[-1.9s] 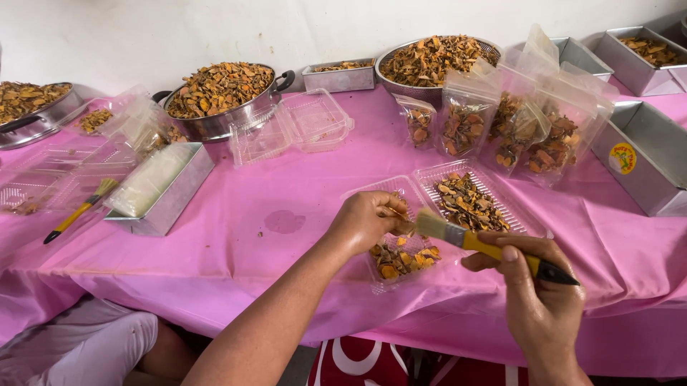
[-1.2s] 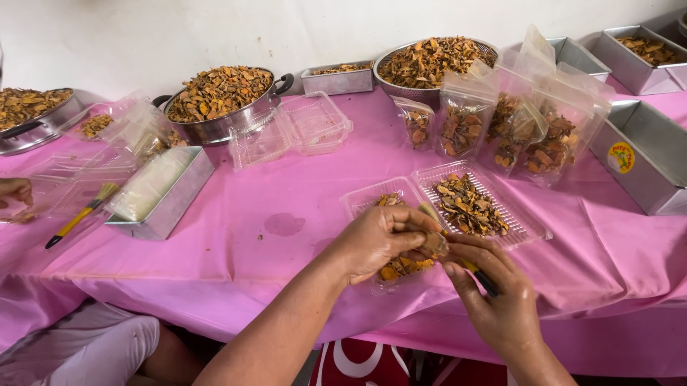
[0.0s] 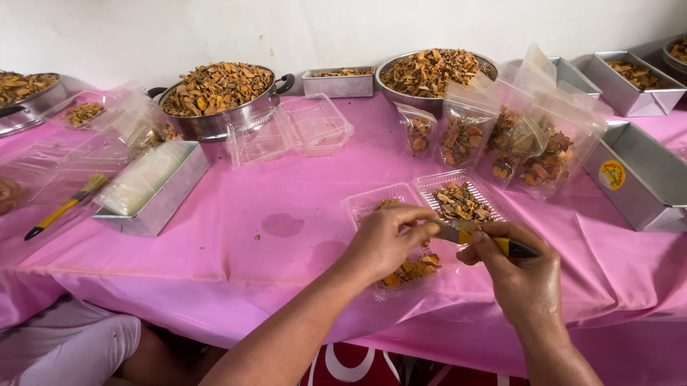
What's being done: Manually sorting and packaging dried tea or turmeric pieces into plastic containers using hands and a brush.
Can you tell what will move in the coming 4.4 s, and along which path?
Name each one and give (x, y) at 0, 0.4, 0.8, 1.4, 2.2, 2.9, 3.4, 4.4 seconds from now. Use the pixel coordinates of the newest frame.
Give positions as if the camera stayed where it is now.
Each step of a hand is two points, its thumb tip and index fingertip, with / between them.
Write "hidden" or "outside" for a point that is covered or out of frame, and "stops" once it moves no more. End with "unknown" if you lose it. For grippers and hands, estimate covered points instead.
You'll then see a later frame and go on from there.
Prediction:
yellow-handled paintbrush: (479, 240) (507, 249) (492, 254) (532, 247) (545, 256) (537, 259) (495, 263) (526, 254)
brown dried turmeric slice: (437, 235) (423, 224) (413, 228) hidden hidden hidden hidden hidden
left hand: (433, 232)/(435, 216) (419, 226)/(424, 231) (414, 225)/(421, 221) (380, 241)/(399, 242) (367, 243)/(378, 251) (363, 246)/(382, 255) (403, 232)/(409, 225) (365, 247)/(378, 250)
right hand: (476, 235)/(474, 232) (512, 259)/(501, 251) (504, 258)/(496, 253) (544, 242)/(532, 241) (562, 252)/(548, 254) (553, 257)/(541, 259) (509, 265)/(496, 258) (536, 250)/(525, 249)

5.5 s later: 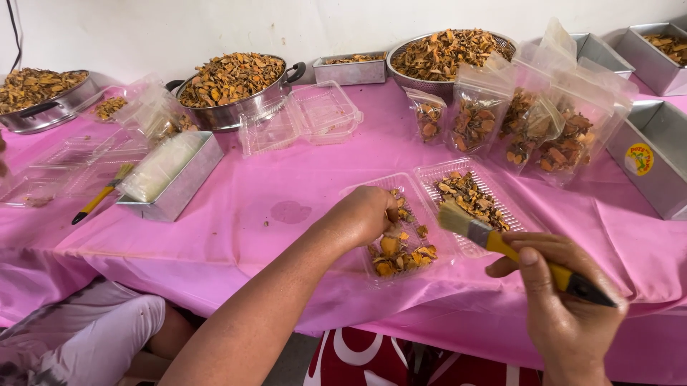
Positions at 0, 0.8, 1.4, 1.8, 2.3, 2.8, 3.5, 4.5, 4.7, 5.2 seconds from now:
yellow-handled paintbrush: (517, 251) (486, 247) (529, 239) (528, 242) (535, 245) (512, 252) (524, 243) (499, 254) (517, 247) (529, 242)
small dried turmeric piece: (393, 213) (408, 218) hidden hidden hidden hidden hidden hidden hidden hidden
orange dried turmeric slice: hidden hidden hidden hidden hidden (411, 221) (394, 188) (397, 186) (397, 186) hidden
left hand: (387, 233)/(398, 230) (408, 215)/(409, 214) (368, 239)/(396, 241) (367, 241)/(393, 240) (369, 237)/(386, 241) (409, 219)/(409, 216) (364, 213)/(385, 215) (411, 231)/(417, 228) (415, 215)/(417, 213) (388, 194)/(396, 200)
right hand: (520, 251)/(509, 245) (497, 247)/(485, 241) (539, 228)/(527, 228) (539, 232)/(525, 232) (546, 237)/(533, 237) (515, 257)/(504, 251) (533, 233)/(523, 231) (520, 251)/(503, 247) (528, 247)/(515, 241) (542, 232)/(530, 233)

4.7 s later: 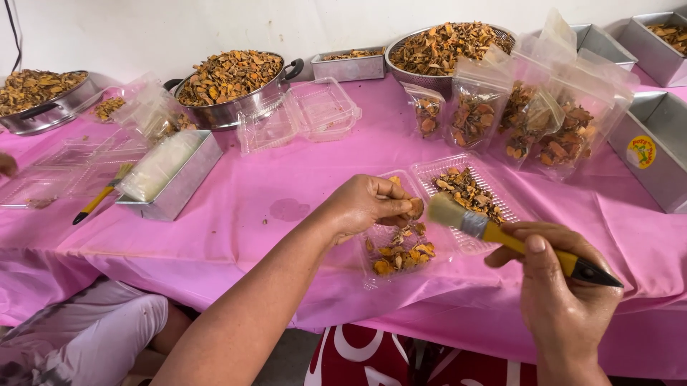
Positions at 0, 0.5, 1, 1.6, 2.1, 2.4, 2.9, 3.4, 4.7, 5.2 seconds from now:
yellow-handled paintbrush: (513, 240) (525, 235) (523, 239) (509, 237) (526, 233) (522, 237) (527, 241) (502, 238) (533, 236) (533, 239)
left hand: (413, 210)/(415, 207) (386, 189)/(394, 195) (391, 221)/(396, 225) (414, 219)/(420, 210) (369, 192)/(391, 177) (373, 232)/(402, 223) (366, 239)/(377, 240) (412, 231)/(415, 229) (401, 222)/(399, 235) (385, 219)/(396, 216)
right hand: (524, 240)/(511, 235) (538, 225)/(527, 226) (532, 231)/(520, 231) (524, 239)/(510, 232) (536, 224)/(524, 221) (531, 228)/(518, 226) (539, 231)/(523, 232) (515, 238)/(503, 232) (549, 229)/(537, 229) (547, 232)/(530, 231)

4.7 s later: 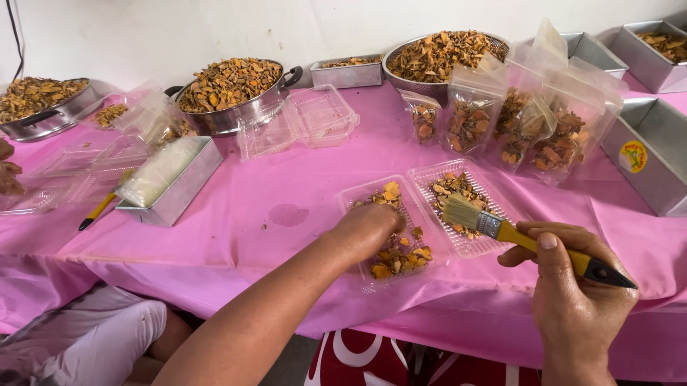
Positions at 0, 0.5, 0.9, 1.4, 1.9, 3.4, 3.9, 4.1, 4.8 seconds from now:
yellow-handled paintbrush: (528, 239) (528, 242) (512, 238) (527, 228) (531, 238) (541, 240) (532, 241) (540, 240) (543, 239)
flat orange turmeric slice: hidden (386, 218) (409, 223) (387, 190) hidden hidden hidden hidden hidden
left hand: (400, 226)/(398, 240) (383, 223)/(395, 221) (395, 225)/(403, 213) (380, 191)/(388, 188) (399, 224)/(404, 239) (405, 234)/(414, 238) (405, 232)/(411, 239) (393, 240)/(406, 242) (395, 240)/(405, 244)
right hand: (544, 232)/(532, 232) (542, 235)/(525, 234) (526, 241)/(511, 234) (545, 223)/(535, 222) (546, 229)/(533, 229) (556, 229)/(541, 231) (548, 232)/(534, 233) (558, 230)/(540, 231) (558, 231)/(542, 233)

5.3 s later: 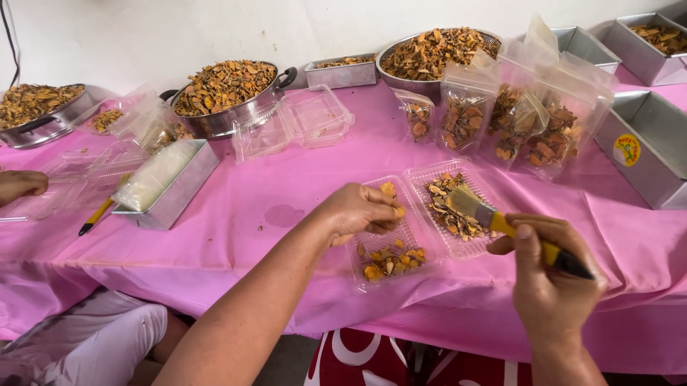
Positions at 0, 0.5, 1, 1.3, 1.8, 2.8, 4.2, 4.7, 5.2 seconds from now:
yellow-handled paintbrush: (513, 228) (524, 229) (523, 232) (526, 233) (518, 236) (520, 233) (473, 231) (485, 233) (471, 235)
left hand: (397, 215)/(400, 209) (354, 204)/(366, 206) (391, 229)/(400, 235) (387, 245)/(381, 244) (399, 235)/(400, 238) (364, 251)/(399, 254) (392, 226)/(397, 221) (391, 220)/(399, 215) (403, 231)/(405, 225)
right hand: (519, 229)/(514, 225) (537, 220)/(525, 226) (533, 222)/(523, 227) (538, 223)/(526, 227) (530, 230)/(517, 231) (531, 223)/(520, 226) (493, 232)/(485, 229) (507, 230)/(491, 226) (478, 239)/(470, 232)

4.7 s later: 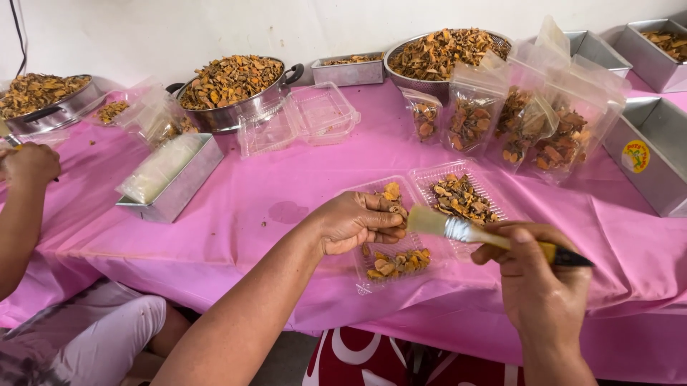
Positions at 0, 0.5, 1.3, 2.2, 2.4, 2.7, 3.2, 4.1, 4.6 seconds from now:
yellow-handled paintbrush: (494, 238) (479, 239) (499, 237) (505, 241) (495, 245) (474, 242) (506, 237) (513, 240) (512, 243)
left hand: (397, 222)/(405, 216) (409, 233)/(411, 228) (354, 199)/(364, 205) (355, 233)/(373, 240) (381, 237)/(393, 224) (392, 226)/(399, 210) (394, 239)/(411, 228) (389, 250)/(413, 251) (402, 240)/(408, 246)
right hand: (516, 236)/(500, 232) (486, 244)/(479, 237) (509, 230)/(499, 226) (512, 232)/(502, 229) (500, 245)/(491, 238) (477, 240)/(471, 238) (512, 232)/(504, 228) (520, 232)/(509, 233) (519, 236)/(509, 237)

